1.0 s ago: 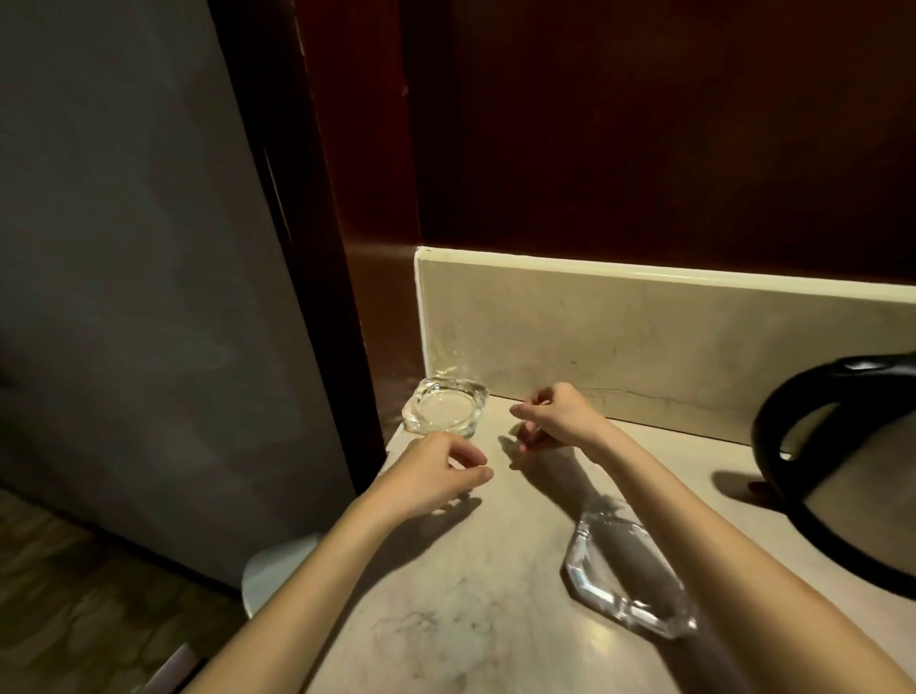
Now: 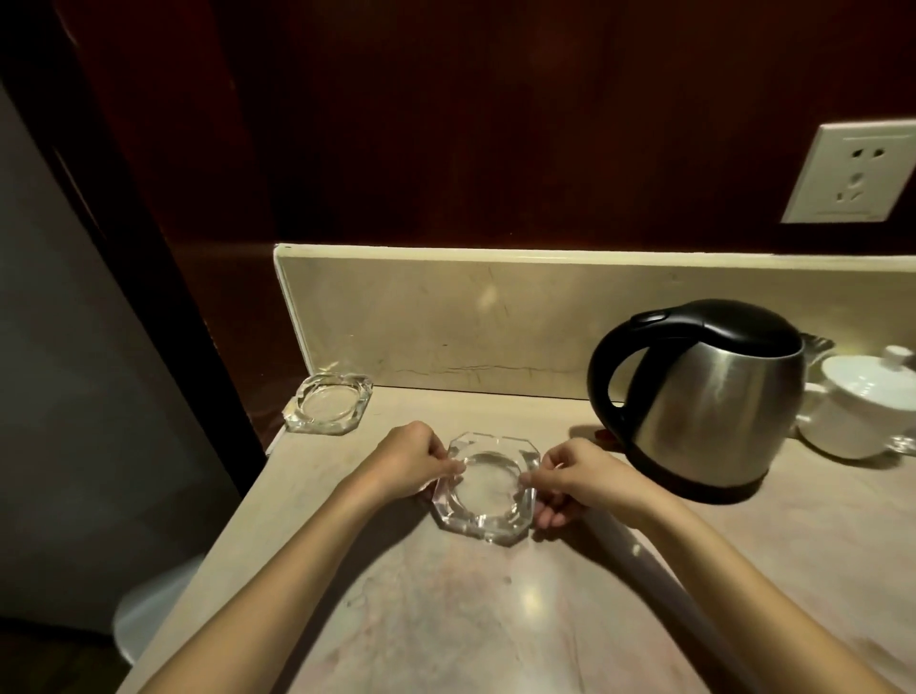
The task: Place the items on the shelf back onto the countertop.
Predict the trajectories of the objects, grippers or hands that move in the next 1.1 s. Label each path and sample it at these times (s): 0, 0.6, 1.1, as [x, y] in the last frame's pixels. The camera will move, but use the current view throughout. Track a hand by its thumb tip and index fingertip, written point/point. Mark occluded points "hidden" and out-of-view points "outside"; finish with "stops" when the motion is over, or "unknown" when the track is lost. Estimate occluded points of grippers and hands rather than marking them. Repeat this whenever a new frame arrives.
clear glass ashtray: [487, 488] [424, 422] [397, 408]
left hand: [465, 463]/[450, 480] [391, 423]/[386, 410] [353, 437]/[352, 433]
right hand: [522, 480]/[535, 500] [455, 421]/[463, 431] [428, 407]/[437, 416]

